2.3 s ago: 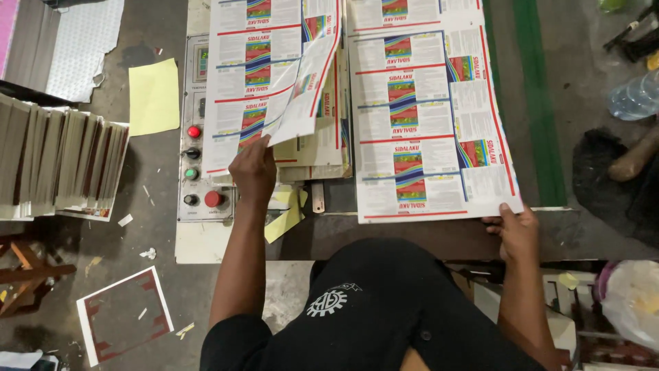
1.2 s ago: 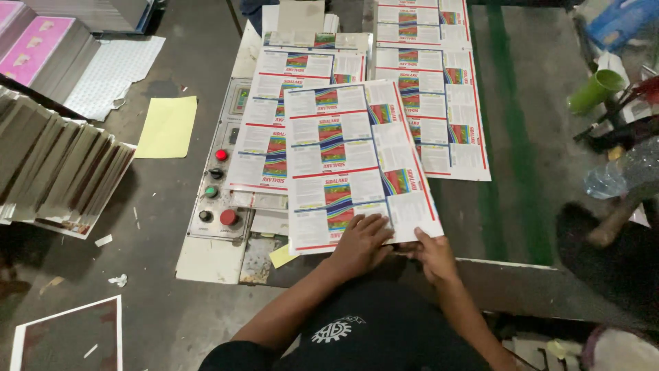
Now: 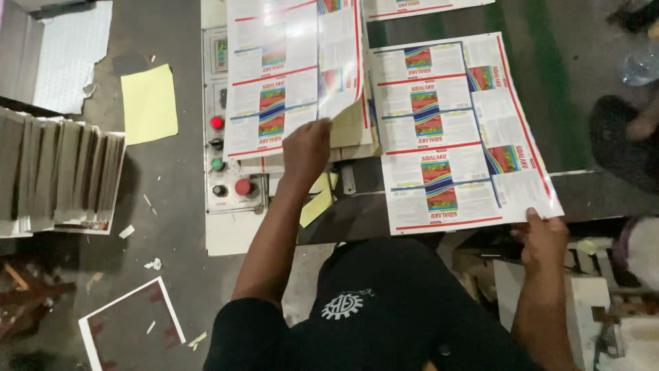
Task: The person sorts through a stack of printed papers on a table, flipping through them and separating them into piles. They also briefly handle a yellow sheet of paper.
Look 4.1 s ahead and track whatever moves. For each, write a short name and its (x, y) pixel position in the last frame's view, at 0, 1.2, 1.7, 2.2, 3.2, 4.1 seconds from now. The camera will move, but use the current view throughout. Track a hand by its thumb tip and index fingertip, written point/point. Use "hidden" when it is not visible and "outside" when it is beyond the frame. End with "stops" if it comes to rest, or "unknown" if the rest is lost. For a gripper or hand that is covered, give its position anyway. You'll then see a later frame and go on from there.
printed label sheet: (455, 129) (481, 20) stops
printed label sheet: (293, 70) (404, 137) (474, 134) (475, 128) (447, 66) (447, 66)
printed label sheet: hidden (405, 119) (405, 119) (426, 95) (310, 149) (409, 153)
left hand: (328, 128)/(329, 125) (383, 177)/(380, 169) (344, 165)/(337, 144) (324, 128)/(323, 127) (311, 115)/(305, 116) (365, 176)/(361, 163)
right hand: (530, 208)/(531, 201) (463, 185)/(456, 174) (541, 198)/(539, 188) (538, 204)/(536, 194) (511, 186)/(514, 176) (489, 177)/(487, 163)

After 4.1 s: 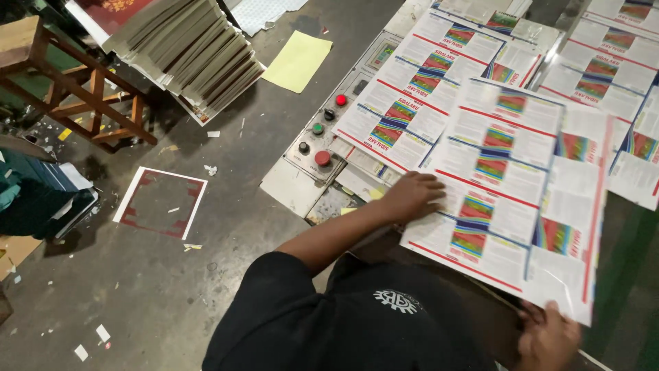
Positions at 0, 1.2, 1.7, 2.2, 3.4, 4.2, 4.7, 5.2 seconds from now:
printed label sheet: (513, 191) (647, 160) (647, 160) (647, 160) (647, 160) (647, 160) hidden hidden
printed label sheet: (427, 93) (451, 106) (455, 95) (544, 136) (644, 182) outside stops
printed label sheet: hidden hidden hidden (405, 91) (405, 91) (439, 87) (478, 160) (559, 225)
left hand: (439, 212)/(443, 200) (408, 179)/(413, 177) (420, 142)/(415, 139) (465, 234)/(476, 226) (410, 188)/(416, 177) (420, 135)/(420, 136) (454, 234)/(464, 223) (414, 197)/(422, 182)
right hand: (550, 305)/(558, 292) (576, 295)/(576, 287) (548, 294)/(551, 284) (473, 247)/(472, 234) (578, 286)/(579, 282) (533, 271)/(537, 261) (523, 261)/(520, 256) (605, 338)/(617, 330)

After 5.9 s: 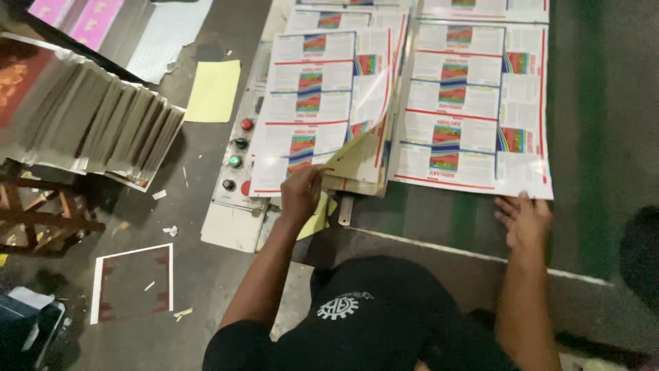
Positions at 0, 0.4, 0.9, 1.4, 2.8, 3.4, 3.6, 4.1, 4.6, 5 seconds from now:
printed label sheet: (474, 108) (400, 52) (400, 52) (400, 52) (400, 52) hidden hidden hidden hidden hidden
printed label sheet: (321, 111) (324, 135) (402, 148) (460, 178) (357, 11) (357, 11) (357, 11) hidden hidden hidden
printed label sheet: hidden (184, 114) (184, 114) (271, 85) (247, 53) (314, 116) (387, 131) (447, 137) (463, 111) (460, 84)
printed label sheet: hidden hidden hidden hidden hidden (138, 81) (138, 81) (295, 64) (331, 71) (314, 60)
left hand: (322, 173)/(324, 168) (374, 218)/(379, 206) (356, 178)/(351, 151) (342, 158)/(342, 158) (313, 102)/(309, 102) (391, 194)/(390, 176) (359, 179)/(358, 152) (330, 162)/(336, 154) (331, 155)/(331, 153) (325, 153)/(328, 145)
right hand: (524, 194)/(523, 189) (428, 219)/(427, 205) (496, 230)/(500, 213) (552, 273)/(559, 259) (471, 199)/(470, 192) (448, 187)/(444, 179) (505, 220)/(510, 202) (529, 244)/(537, 229) (527, 190)/(535, 176) (495, 199)/(504, 192)

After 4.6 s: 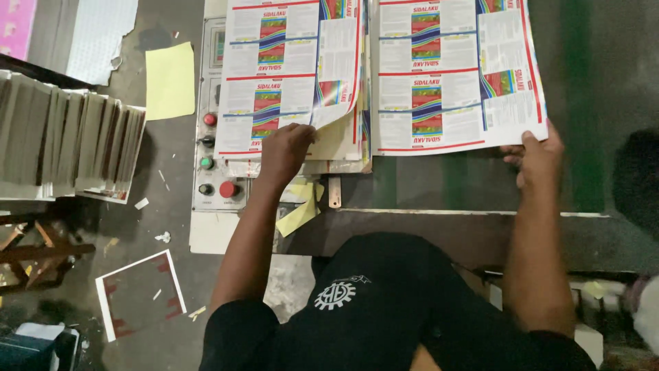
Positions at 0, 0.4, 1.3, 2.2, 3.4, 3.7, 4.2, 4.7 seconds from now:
printed label sheet: (453, 64) (445, 29) (445, 29) hidden hidden hidden hidden hidden
printed label sheet: (288, 70) (262, 61) (437, 108) (455, 74) outside outside hidden hidden
printed label sheet: hidden hidden (277, 73) (290, 74) (334, 121) (419, 111) (463, 109) (483, 41)
printed label sheet: hidden hidden hidden hidden (242, 91) (242, 91) (293, 69) (284, 65)
left hand: (312, 135)/(312, 134) (305, 136)/(307, 127) (328, 171)/(318, 148) (311, 145)/(310, 144) (397, 195)/(394, 177) (350, 167)/(338, 137) (324, 146)/(322, 147) (269, 112)/(270, 116)
right hand: (527, 132)/(534, 115) (493, 148)/(501, 136) (523, 191)/(523, 183) (519, 141)/(516, 135) (428, 172)/(422, 165) (503, 184)/(505, 172) (517, 179)/(518, 171) (504, 141)/(512, 130)

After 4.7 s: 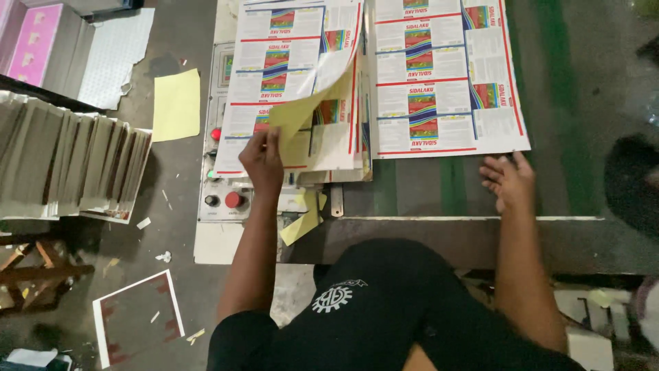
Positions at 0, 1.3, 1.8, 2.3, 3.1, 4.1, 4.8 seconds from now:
printed label sheet: (288, 88) (457, 134) (451, 113) (455, 75) (455, 75) hidden hidden
printed label sheet: hidden (302, 96) (299, 102) (333, 120) (447, 138) (450, 118) (459, 71)
printed label sheet: hidden hidden hidden (251, 88) (251, 88) (308, 108) (346, 131)
left hand: (274, 130)/(275, 133) (335, 172)/(334, 158) (323, 152)/(320, 152) (383, 192)/(383, 183) (336, 173)/(333, 150) (341, 165)/(340, 162) (410, 212)/(411, 201)
right hand: (499, 157)/(507, 148) (531, 223)/(528, 216) (516, 190)/(514, 184) (444, 200)/(442, 187) (527, 216)/(528, 207) (511, 192)/(510, 186) (434, 198)/(427, 194)

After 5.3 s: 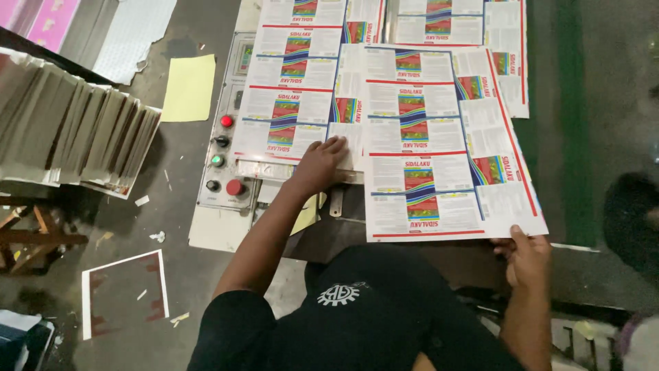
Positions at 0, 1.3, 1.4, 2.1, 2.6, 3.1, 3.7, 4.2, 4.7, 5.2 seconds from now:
printed label sheet: (443, 142) (492, 104) (489, 37) (489, 37) (489, 37) (489, 37) hidden hidden hidden hidden
printed label sheet: (307, 85) (320, 74) (327, 84) (397, 143) (475, 148) (489, 147) (530, 93) stops
printed label sheet: hidden hidden hidden (332, 73) (332, 73) (361, 62) (381, 95) (393, 139) (443, 145) (481, 156)
printed label sheet: hidden hidden hidden hidden hidden hidden hidden (340, 82) (340, 82) (362, 85)
left hand: (348, 176)/(345, 150) (328, 136)/(328, 133) (335, 149)/(336, 145) (383, 190)/(383, 181) (345, 172)/(347, 154) (335, 131)/(335, 130) (355, 166)/(356, 162) (427, 226)/(428, 213) (362, 162)/(363, 148) (350, 159)/(351, 149)
right hand: (513, 227)/(513, 220) (517, 199)/(520, 191) (513, 205)/(524, 197) (470, 218)/(464, 214) (529, 242)/(527, 237) (528, 250)/(526, 242) (516, 206)/(521, 200) (429, 220)/(421, 210) (511, 230)/(506, 225) (542, 253)/(540, 245)

